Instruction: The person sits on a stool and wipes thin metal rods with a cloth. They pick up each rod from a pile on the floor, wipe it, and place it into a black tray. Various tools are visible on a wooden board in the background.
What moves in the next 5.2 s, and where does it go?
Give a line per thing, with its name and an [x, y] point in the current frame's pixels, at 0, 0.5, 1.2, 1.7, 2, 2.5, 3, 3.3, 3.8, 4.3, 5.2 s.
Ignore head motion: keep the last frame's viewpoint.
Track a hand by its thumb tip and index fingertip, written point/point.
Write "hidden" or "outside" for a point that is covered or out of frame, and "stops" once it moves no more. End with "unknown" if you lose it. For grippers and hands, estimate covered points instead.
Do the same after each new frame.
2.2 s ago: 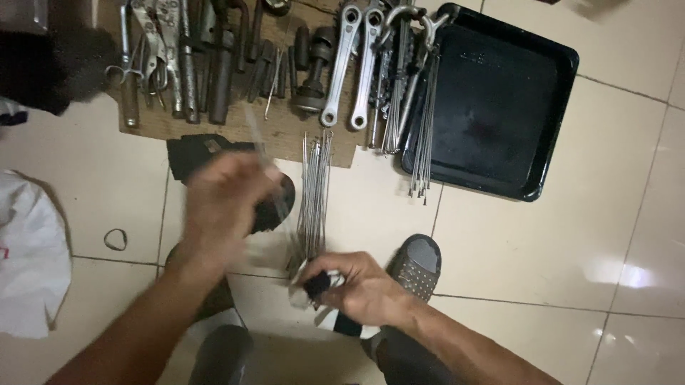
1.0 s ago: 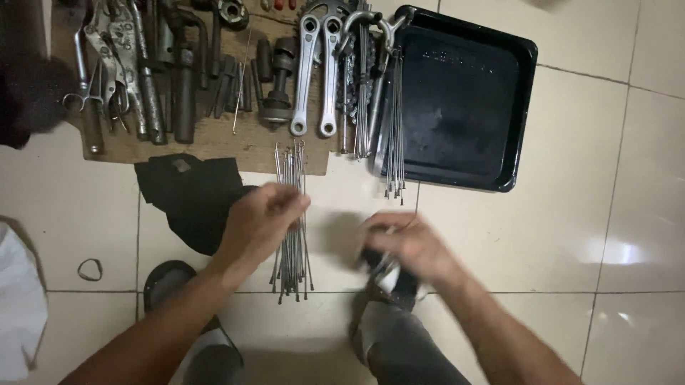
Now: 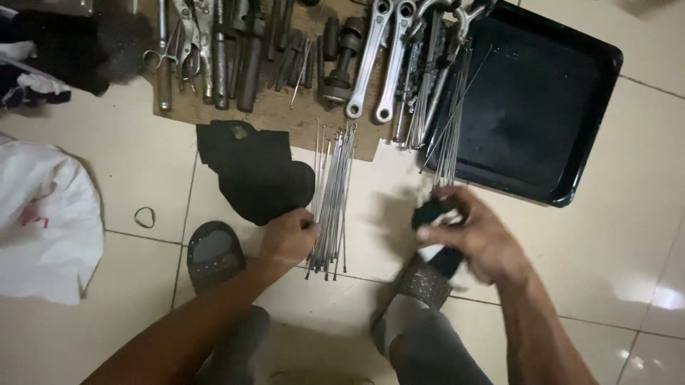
black and white cloth: [437, 235] [375, 236] [380, 217] [403, 203] [381, 226] [382, 230] [407, 189] [420, 188] [416, 179] [406, 197] [391, 214]
pair of thin metal spokes: [319, 192] [313, 212] [399, 168] [406, 156] [408, 161] [402, 153] [389, 174] [394, 184] [389, 180] [397, 178] [378, 188]
left hand: [319, 226]/[314, 220] [318, 230]/[316, 227] [344, 226]/[352, 232] [350, 223]/[354, 212] [357, 217]/[361, 218] [349, 218]/[353, 222] [344, 228]/[346, 235] [343, 235]/[346, 244] [347, 234]/[341, 237] [339, 235]/[340, 244] [348, 243]/[347, 234]
right hand: [414, 233]/[432, 190] [387, 256]/[381, 230] [365, 196]/[368, 203] [446, 158]/[402, 165] [372, 205]/[372, 217] [376, 192]/[369, 201] [399, 153]/[393, 161] [419, 148]/[417, 155] [406, 148]/[406, 153] [402, 166]/[399, 162] [367, 178]/[370, 189]

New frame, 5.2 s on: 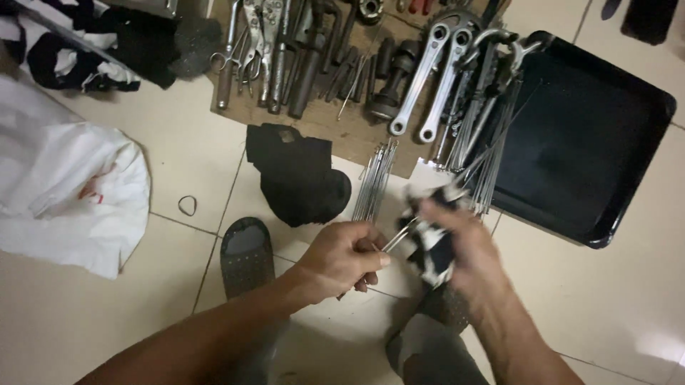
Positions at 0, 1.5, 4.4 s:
black and white cloth: [433, 235] [453, 222] [387, 251]
pair of thin metal spokes: [423, 209] [422, 196] [378, 212]
left hand: [387, 258]/[385, 249] [367, 239]/[368, 245] [403, 194]/[399, 201]
right hand: [415, 198]/[414, 208] [468, 183]/[450, 182] [365, 250]/[363, 239]

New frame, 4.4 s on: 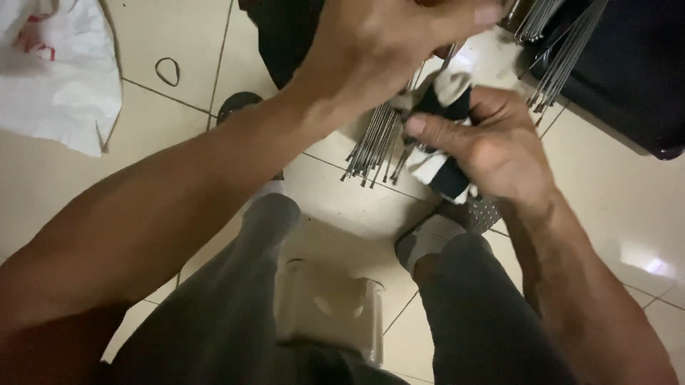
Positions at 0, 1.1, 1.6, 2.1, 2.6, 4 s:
black and white cloth: [441, 134] [521, 100] [581, 93] [453, 150] [460, 149] [474, 140]
pair of thin metal spokes: [441, 70] [516, 72] [503, 80] [401, 38] [487, 67] [422, 88]
left hand: [501, 29]/[484, 47] [445, 122]/[434, 114] [403, 130]/[403, 141] [355, 98]/[357, 99] [413, 143]/[412, 139] [373, 129]/[362, 133]
right hand: [408, 130]/[407, 115] [533, 48]/[528, 37] [637, 37]/[603, 19] [450, 133]/[471, 119] [430, 104]/[423, 109] [417, 126]/[419, 121]

